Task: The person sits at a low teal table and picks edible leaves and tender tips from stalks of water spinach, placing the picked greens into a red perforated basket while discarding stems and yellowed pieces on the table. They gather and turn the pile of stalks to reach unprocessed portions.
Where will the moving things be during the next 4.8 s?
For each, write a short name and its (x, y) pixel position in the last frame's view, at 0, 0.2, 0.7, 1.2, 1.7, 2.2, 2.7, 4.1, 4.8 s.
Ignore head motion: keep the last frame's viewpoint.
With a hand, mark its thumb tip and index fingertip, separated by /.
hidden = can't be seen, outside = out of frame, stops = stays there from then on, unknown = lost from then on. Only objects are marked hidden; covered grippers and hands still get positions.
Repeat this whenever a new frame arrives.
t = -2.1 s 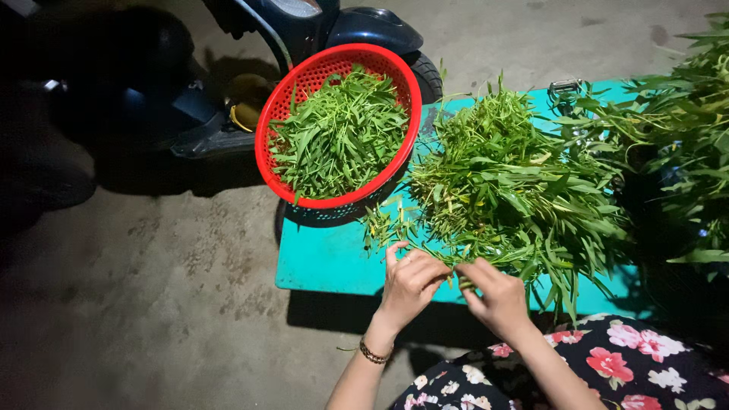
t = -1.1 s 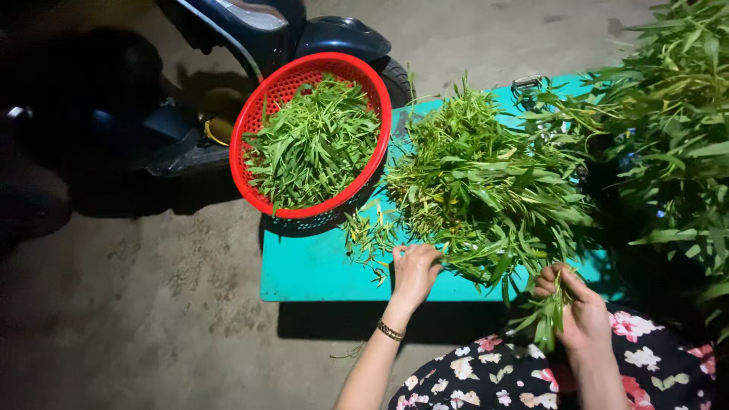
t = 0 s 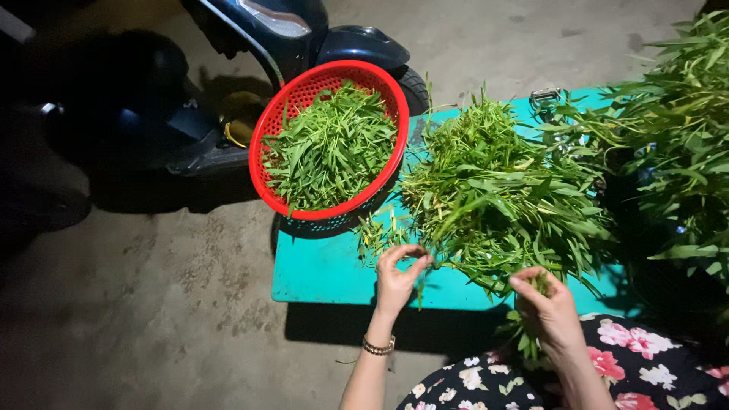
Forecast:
bunch of picked water spinach tips: (529, 325) (525, 309) (498, 290) (538, 300) (529, 317) (587, 334) (555, 336) (522, 321) (536, 326)
leafy water spinach stalk: (458, 241) (473, 247) (470, 267) (487, 284) (486, 307) hidden hidden hidden hidden
left hand: (428, 258)/(422, 253) (436, 265)/(435, 265) (452, 276)/(452, 275) (426, 257)/(427, 248) (498, 290)/(502, 288) (435, 264)/(439, 253) (453, 262)/(451, 262) (494, 285)/(488, 279) (413, 263)/(405, 248)
right hand: (513, 281)/(518, 279) (496, 278)/(495, 265) (481, 278)/(478, 262) (543, 255)/(535, 253) (526, 276)/(518, 274) (605, 277)/(596, 280) (538, 283)/(537, 275) (514, 270)/(510, 270) (557, 287)/(550, 292)

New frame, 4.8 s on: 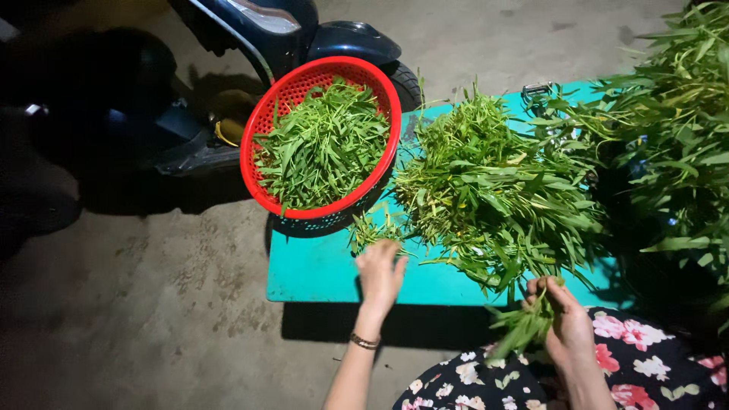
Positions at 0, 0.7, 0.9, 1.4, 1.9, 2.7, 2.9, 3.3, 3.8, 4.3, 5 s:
bunch of picked water spinach tips: (531, 319) (513, 326) (509, 320) (499, 296) (497, 294) (525, 305) (524, 305) (511, 319) (509, 321) (515, 320) (508, 331)
leafy water spinach stalk: hidden (458, 246) (458, 249) (475, 251) (458, 245) (489, 264) (488, 265) (496, 262) hidden hidden hidden
left hand: (408, 259)/(400, 244) (431, 278)/(425, 276) (437, 282)/(440, 268) (447, 283)/(447, 274) (451, 282)/(450, 276) (400, 253)/(396, 233) (422, 259)/(419, 244) (485, 280)/(479, 277) (425, 257)/(423, 238) (445, 268)/(439, 266) (415, 260)/(415, 255)
right hand: (551, 280)/(544, 285) (487, 288)/(489, 286) (480, 282)/(478, 273) (473, 283)/(471, 272) (475, 287)/(477, 275) (519, 257)/(516, 253) (517, 258)/(513, 256) (505, 269)/(501, 275) (517, 264)/(512, 272) (537, 272)/(528, 276) (493, 287)/(495, 286)

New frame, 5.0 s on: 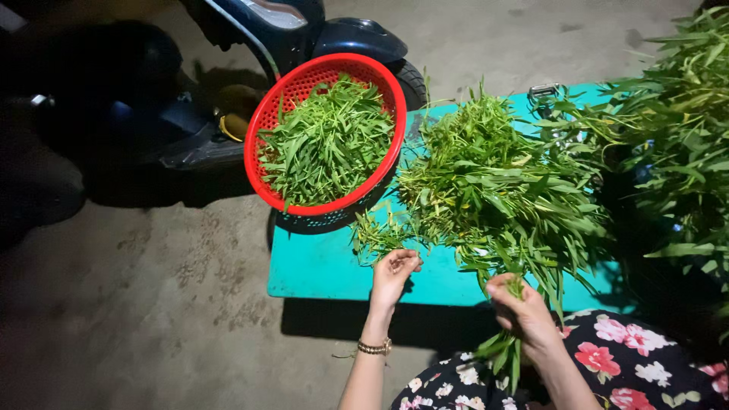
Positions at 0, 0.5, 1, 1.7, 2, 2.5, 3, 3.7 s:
bunch of picked water spinach tips: (507, 333) (480, 299) (540, 329) (552, 336) (538, 323) (516, 286) (500, 270) (520, 315)
leafy water spinach stalk: hidden hidden hidden (494, 259) (453, 251) (477, 239) (473, 254) (488, 295)
left hand: (416, 259)/(415, 254) (447, 281)/(446, 277) (392, 265)/(386, 248) (462, 259)/(459, 253) (427, 237)/(425, 233) (454, 251)/(452, 249) (458, 262)/(457, 261) (493, 280)/(493, 273)
right hand: (493, 288)/(495, 288) (476, 299)/(457, 266) (542, 275)/(537, 274) (569, 288)/(558, 290) (550, 271)/(541, 276) (502, 269)/(498, 252) (496, 264)/(491, 249) (513, 272)/(507, 273)

